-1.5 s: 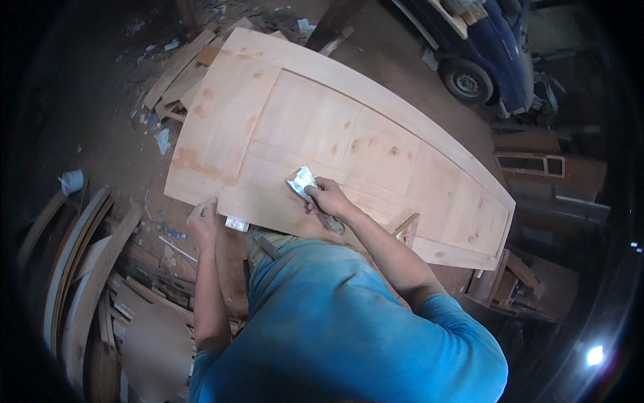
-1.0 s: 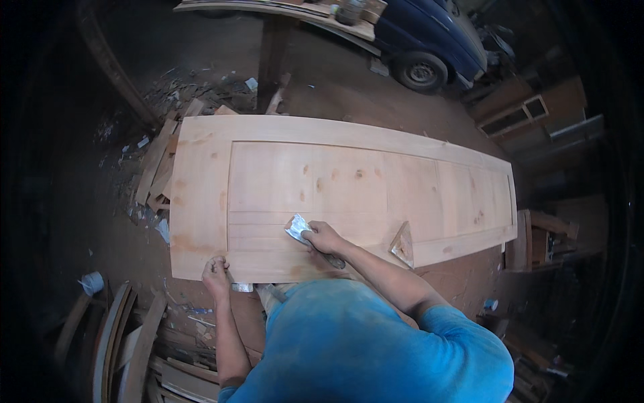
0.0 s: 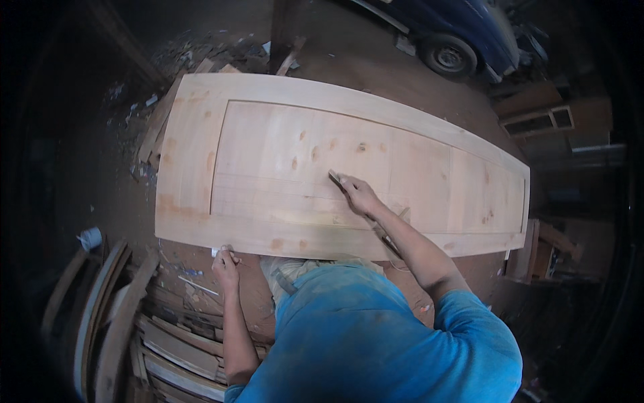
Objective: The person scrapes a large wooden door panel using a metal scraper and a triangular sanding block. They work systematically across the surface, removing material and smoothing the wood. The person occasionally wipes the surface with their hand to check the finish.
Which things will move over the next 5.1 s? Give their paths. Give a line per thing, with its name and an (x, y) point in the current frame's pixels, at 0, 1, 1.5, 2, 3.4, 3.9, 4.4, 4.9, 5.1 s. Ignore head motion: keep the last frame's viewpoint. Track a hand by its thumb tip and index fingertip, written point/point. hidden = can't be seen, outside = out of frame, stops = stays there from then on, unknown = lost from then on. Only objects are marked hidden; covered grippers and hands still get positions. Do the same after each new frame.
metal scraper with dark handle: (344, 188) (333, 151) (328, 171) (404, 205) (403, 244) (415, 239) (419, 240) (412, 242) (411, 241)
triangular wooden block: (395, 228) (395, 228) (395, 228) (395, 228) (398, 232) (329, 237) (325, 241) (327, 239) (331, 240)
left hand: (223, 247)/(233, 257) (219, 285)/(231, 290) (224, 271)/(231, 279) (240, 273)/(240, 283) (372, 236)/(364, 224) (301, 244)/(290, 231) (294, 247)/(285, 234) (296, 241)/(289, 228) (298, 242)/(292, 228)
right hand: (340, 180)/(339, 180) (327, 157)/(332, 146) (323, 178)/(337, 168) (398, 199)/(396, 207) (394, 246)/(393, 244) (408, 239)/(405, 238) (413, 238)/(409, 239) (406, 244)/(403, 246) (405, 246)/(402, 247)

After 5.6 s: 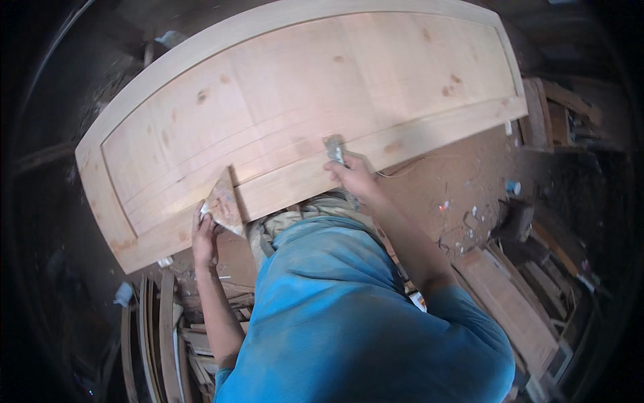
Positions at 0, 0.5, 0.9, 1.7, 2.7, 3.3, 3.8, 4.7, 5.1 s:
metal scraper with dark handle: (338, 158) (339, 162) (341, 170) (328, 177) (335, 173) (302, 223) (281, 233) (319, 199) (372, 179)
triangular wooden block: (223, 204) (226, 202) (222, 199) (226, 192) (282, 179) (278, 185) (274, 202) (328, 163) (385, 149)
left hand: (208, 213)/(205, 199) (206, 212)/(203, 197) (205, 211)/(200, 196) (199, 193)/(203, 182) (244, 151)/(273, 145) (232, 143)/(284, 138) (243, 151)/(288, 152) (300, 136)/(325, 153) (348, 112)/(369, 126)
right hand: (328, 166)/(330, 168) (328, 170)/(328, 171) (328, 171)/(328, 173) (316, 175)/(316, 176) (337, 162)/(324, 161) (306, 212)/(292, 218) (287, 216)/(271, 227) (332, 174)/(315, 181) (383, 158)/(367, 166)

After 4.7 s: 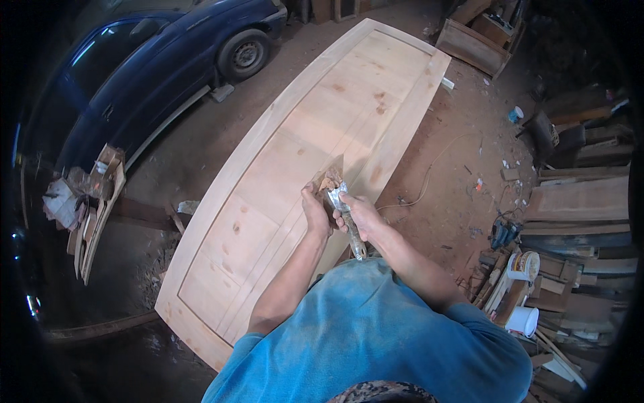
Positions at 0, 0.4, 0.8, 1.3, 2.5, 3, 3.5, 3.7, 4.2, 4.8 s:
metal scraper with dark handle: (345, 214) (371, 182) (380, 171) (388, 171) (389, 169) (383, 181) (378, 187) (378, 189) (431, 170) (461, 159)
triangular wooden block: (327, 181) (351, 162) (365, 150) (364, 159) (366, 171) (364, 167) (360, 164) (362, 162) (383, 147) (396, 135)
left hand: (310, 187)/(332, 188) (327, 158)/(348, 158) (355, 141)/(374, 145) (344, 152)/(365, 158) (350, 152)/(373, 157) (364, 161)/(369, 162) (359, 159)/(361, 161) (360, 157)/(362, 158) (380, 134)/(385, 141) (393, 124)/(397, 131)
right hand: (341, 193)/(335, 205) (366, 165)/(362, 178) (375, 154)/(371, 164) (385, 155)/(377, 160) (393, 181)/(388, 164) (388, 195)/(383, 178) (378, 199)/(377, 186) (380, 200)/(379, 188) (432, 163)/(420, 165) (464, 155)/(455, 156)

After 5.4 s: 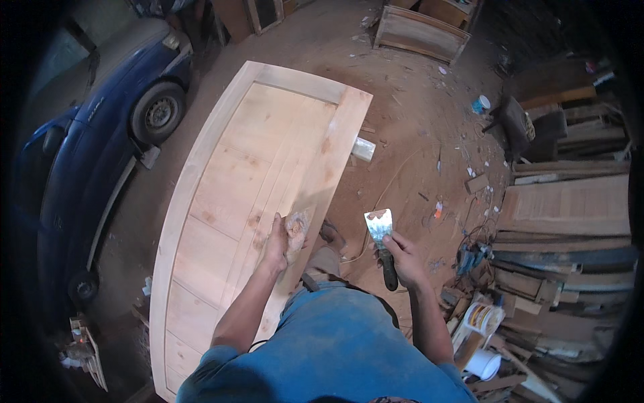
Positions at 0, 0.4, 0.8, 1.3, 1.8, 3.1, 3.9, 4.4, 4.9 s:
metal scraper with dark handle: (383, 245) (391, 174) (387, 138) (374, 105) (375, 107) (369, 97) (377, 107) (371, 101) (377, 98)
triangular wooden block: (295, 231) (300, 197) (279, 189) (283, 172) (295, 146) (297, 165) (293, 163) stops
left hand: (276, 214)/(298, 217) (272, 182)/(296, 188) (251, 181)/(277, 178) (256, 170)/(277, 167) (268, 143)/(287, 142) (269, 163)/(288, 160) (266, 160)/(286, 156) (264, 162)/(285, 154) (262, 158)/(282, 152)
right hand: (386, 237)/(375, 241) (392, 163)/(382, 174) (381, 128)/(377, 131) (374, 109)/(372, 101) (377, 109)/(375, 106) (368, 99)/(374, 97) (380, 111)/(377, 103) (376, 103)/(365, 99) (380, 100)/(370, 97)

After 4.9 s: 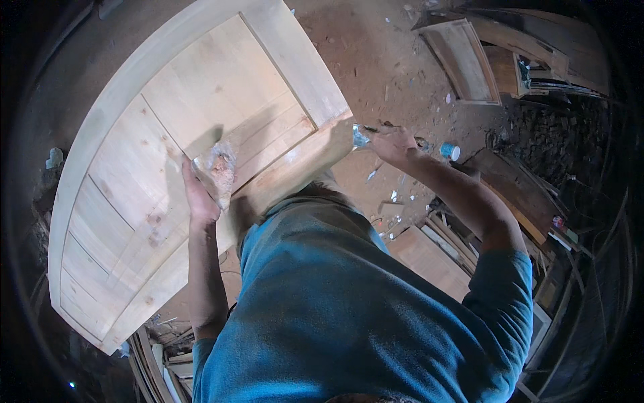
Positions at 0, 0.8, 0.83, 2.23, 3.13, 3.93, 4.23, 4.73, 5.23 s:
metal scraper with dark handle: (368, 137) (376, 149) (373, 149) (377, 154) (355, 135) (358, 150) (358, 139) (365, 143) (342, 123)
triangular wooden block: (218, 168) (200, 194) (200, 194) (225, 166) (292, 161) (295, 161) (304, 154) (316, 140) (316, 140)
left hand: (183, 156)/(213, 145) (165, 186)/(192, 175) (166, 184)/(193, 174) (194, 141)/(220, 144) (270, 140)/(274, 152) (273, 138)/(275, 150) (283, 135)/(283, 145) (322, 119)/(325, 104) (288, 33)/(287, 25)
right hand: (369, 143)/(363, 126) (371, 157)/(377, 138) (369, 157)/(375, 139) (376, 157)/(375, 153) (349, 139)/(338, 131) (362, 148)/(348, 152) (362, 139)/(351, 145) (365, 141)/(353, 148) (350, 120)/(333, 128)

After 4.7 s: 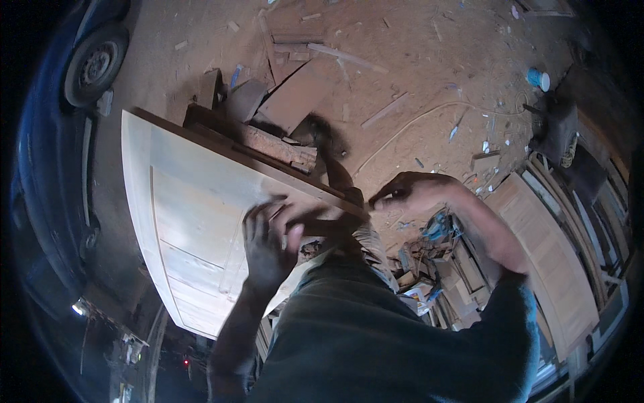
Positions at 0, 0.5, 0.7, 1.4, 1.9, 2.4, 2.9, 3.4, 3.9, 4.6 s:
metal scraper with dark handle: (385, 199) (344, 193) (339, 196) (349, 199) (330, 182) (340, 191) (377, 183) (288, 134) (192, 121) (187, 104)
left hand: (302, 228)/(298, 209) (214, 143)/(208, 131) (228, 137)/(225, 121) (236, 136)/(226, 125) (235, 135)/(228, 124) (239, 134)/(230, 125) (313, 204)/(313, 189) (195, 152)/(182, 141) (170, 144)/(167, 141) (178, 141)/(173, 142)
right hand: (377, 209)/(375, 203) (348, 194)/(338, 197) (338, 203)/(326, 194) (350, 213)/(340, 202) (330, 187)/(336, 177) (340, 204)/(340, 195) (355, 170)/(358, 181) (286, 111)/(278, 139) (188, 113)/(196, 130) (176, 115)/(191, 112)

